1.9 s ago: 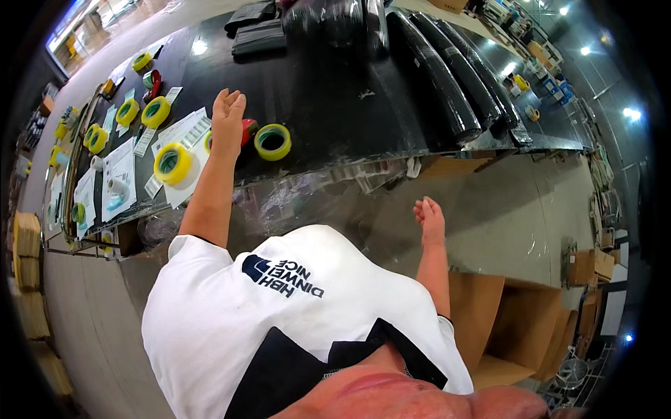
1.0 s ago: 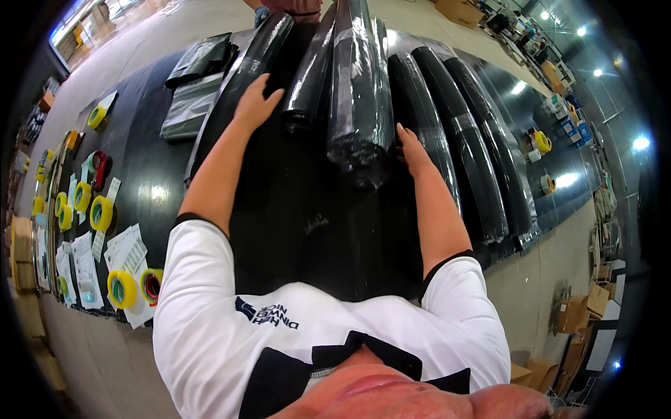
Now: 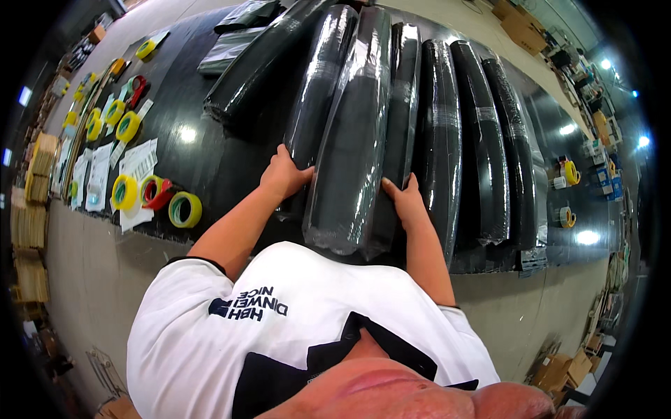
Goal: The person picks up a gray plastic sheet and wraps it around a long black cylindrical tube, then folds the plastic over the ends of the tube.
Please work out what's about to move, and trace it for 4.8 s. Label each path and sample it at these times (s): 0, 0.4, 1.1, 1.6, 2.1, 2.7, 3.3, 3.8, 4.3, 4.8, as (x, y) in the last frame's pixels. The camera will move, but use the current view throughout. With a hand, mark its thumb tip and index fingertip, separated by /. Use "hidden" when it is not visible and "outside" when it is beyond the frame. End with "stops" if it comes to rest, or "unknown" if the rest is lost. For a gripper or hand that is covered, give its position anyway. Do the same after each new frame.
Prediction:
bundle of three black film-wrapped rolls: (351, 126) (351, 129) (359, 128) (346, 108) stops
long black film-wrapped roll: (264, 54) (264, 54) (271, 101) (285, 93) (366, 100) stops
long black film-wrapped roll: (516, 147) (516, 147) (516, 147) (516, 147) (516, 147) (505, 159) (503, 148) (502, 137) stops
clear tape roll in orange dispenser: (566, 217) (566, 217) (566, 217) (566, 217) (566, 217) (566, 217) (581, 217) stops
yellow tape dispenser stacked on tape roll: (567, 173) (567, 173) (567, 173) (567, 173) (567, 173) (567, 173) (567, 173) (565, 168) (574, 177) (585, 199)
left hand: (315, 172)/(283, 153) (261, 98)/(233, 63) (250, 187)/(230, 150) (274, 154)/(255, 119) (567, 137)/(582, 115) (520, 188)/(518, 164) (515, 186)/(507, 169) stops
right hand: (386, 180)/(411, 171) (325, 213)/(322, 177) (316, 217)/(324, 183) (465, 325)/(480, 312) (538, 289)/(548, 281) (552, 215)/(561, 204) (573, 214)/(576, 207) (557, 174)/(562, 154) (566, 179)/(572, 160) (578, 198)/(587, 186)

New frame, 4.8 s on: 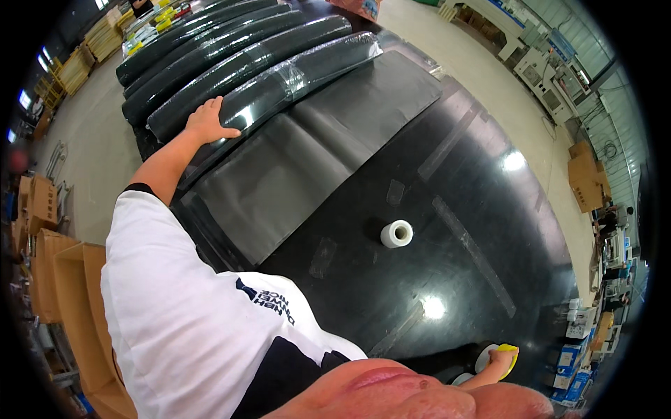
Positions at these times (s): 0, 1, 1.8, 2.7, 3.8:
long black film-wrapped roll: (278, 92) (276, 92) (262, 95) (252, 107) (263, 118)
small white film roll: (396, 234) (454, 290) (465, 325) stops
gray plastic bag: (320, 152) (320, 152) (324, 151) (335, 160) (361, 181)
stack of gray plastic bags: (299, 173) (299, 173) (292, 163) (287, 177) (217, 282)
left hand: (233, 133)/(218, 96) (243, 135)/(224, 96) (236, 130)/(227, 102) (229, 134)/(237, 101) (228, 133)/(246, 118)
right hand: (491, 354)/(521, 347) (453, 290)/(463, 282) (328, 190)/(330, 203) (331, 191)/(340, 189) (260, 160)/(286, 159)

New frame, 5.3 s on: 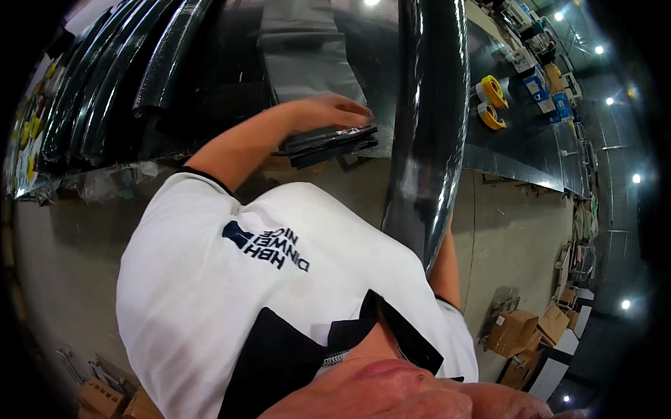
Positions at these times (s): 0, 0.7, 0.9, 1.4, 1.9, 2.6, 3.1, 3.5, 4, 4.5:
long black film-wrapped roll: (430, 126) (410, 170) (408, 169) (396, 180) (412, 185) (385, 194) (378, 187) (366, 191) (372, 187) (364, 175)
gray plastic bag: (307, 58) (312, 60) (308, 61) (318, 66) (305, 56) (301, 44) (299, 44) (300, 40) (305, 35) (293, 38)
left hand: (361, 118)/(364, 115) (306, 110)/(303, 108) (318, 123)/(309, 110) (327, 121)/(320, 94) (320, 117)/(317, 98) (314, 116)/(318, 106) (312, 107)/(309, 105) (315, 79)/(314, 76) (341, 89)/(343, 85) (281, 73)/(247, 76)
right hand: (457, 177)/(419, 170) (434, 243)/(408, 238) (432, 241)/(405, 237) (420, 254)/(393, 248) (442, 250)/(415, 249) (427, 235)/(404, 240) (428, 243)/(404, 250) (416, 243)/(395, 253) (416, 230)/(397, 237) (411, 220)/(390, 229)

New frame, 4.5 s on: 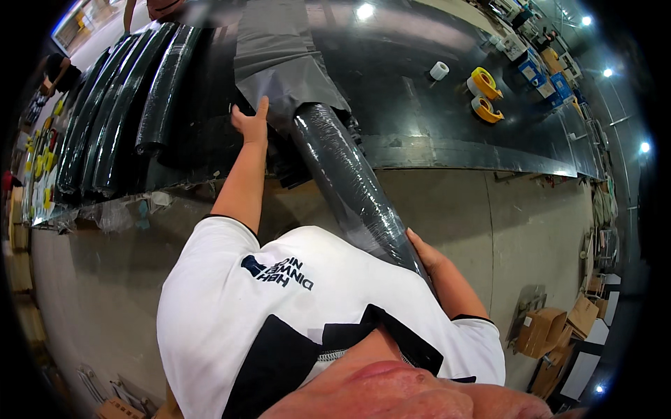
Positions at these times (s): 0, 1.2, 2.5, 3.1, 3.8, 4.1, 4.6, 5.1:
long black film-wrapped roll: (354, 189) (301, 82) (296, 109) (307, 134) (295, 97) (292, 76) hidden hidden
gray plastic bag: (283, 63) outside (285, 32) (297, 82) (293, 78) (293, 73) (294, 73) (294, 91)
left hand: (265, 99)/(236, 105) (277, 21)/(292, 32) (288, 95)/(276, 86) (291, 177)/(291, 170) (286, 197)/(277, 201) (288, 193)/(283, 201) (285, 188)/(279, 198) (278, 170)/(270, 171)
right hand: (406, 229)/(386, 240) (316, 49)/(303, 68) (317, 65)/(313, 67) (336, 146)/(329, 147) (321, 199)/(339, 145) (315, 154)/(324, 112) (317, 125)/(308, 89) (327, 139)/(321, 110)

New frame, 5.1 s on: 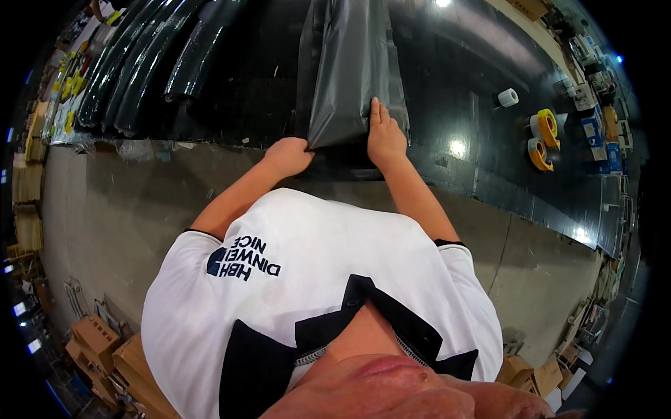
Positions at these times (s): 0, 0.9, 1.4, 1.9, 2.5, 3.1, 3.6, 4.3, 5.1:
gray plastic bag: (351, 73) (348, 89) (350, 92) (356, 93) (352, 91) (355, 69) (355, 44) stops
left hand: (312, 154)/(303, 152) (308, 171)/(305, 173) (303, 177)/(306, 170) (304, 151)/(311, 150) (310, 138)/(333, 138) (303, 142)/(302, 141) (306, 99)/(292, 107) (317, 83)/(312, 82) (325, 60)/(323, 58)
right hand: (372, 135)/(375, 102) (319, 161)/(315, 154) (312, 169)/(316, 163) (328, 206)/(334, 203) (416, 208)/(423, 171) (392, 161)/(394, 155) (398, 105)/(401, 107) (381, 99)/(383, 105) (386, 59)/(374, 70)

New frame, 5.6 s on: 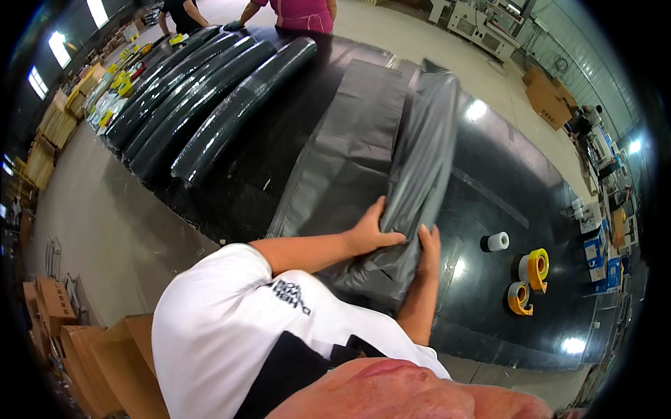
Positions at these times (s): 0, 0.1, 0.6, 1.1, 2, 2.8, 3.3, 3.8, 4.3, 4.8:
long black film-wrapped roll: (241, 105) (241, 105) (241, 105) (241, 105) (258, 147) (310, 215) (316, 273) (389, 345) (356, 353) (329, 338)
gray plastic bag: (417, 183) (439, 200) (446, 233) (465, 229) (463, 241) stops
gray plastic bag: (344, 152) (344, 152) (344, 152) (344, 152) (344, 152) (344, 152) (344, 152) (344, 152) (350, 191) (351, 164)
left hand: (401, 237)/(394, 199) (419, 257)/(412, 217) (426, 293)/(428, 258) (406, 260)/(410, 244) (214, 206)/(205, 165) (245, 200)/(268, 203) (238, 201)/(284, 210) (320, 261)/(330, 247) (322, 249)/(326, 241) (332, 236)/(332, 232)
right hand: (421, 226)/(420, 216) (439, 246)/(440, 233) (443, 281)/(455, 271) (457, 293)/(470, 284) (250, 172)/(270, 172) (314, 232)/(300, 238) (315, 362)/(323, 343) (340, 388)/(338, 377) (340, 387)/(338, 378) (336, 390)/(333, 382)

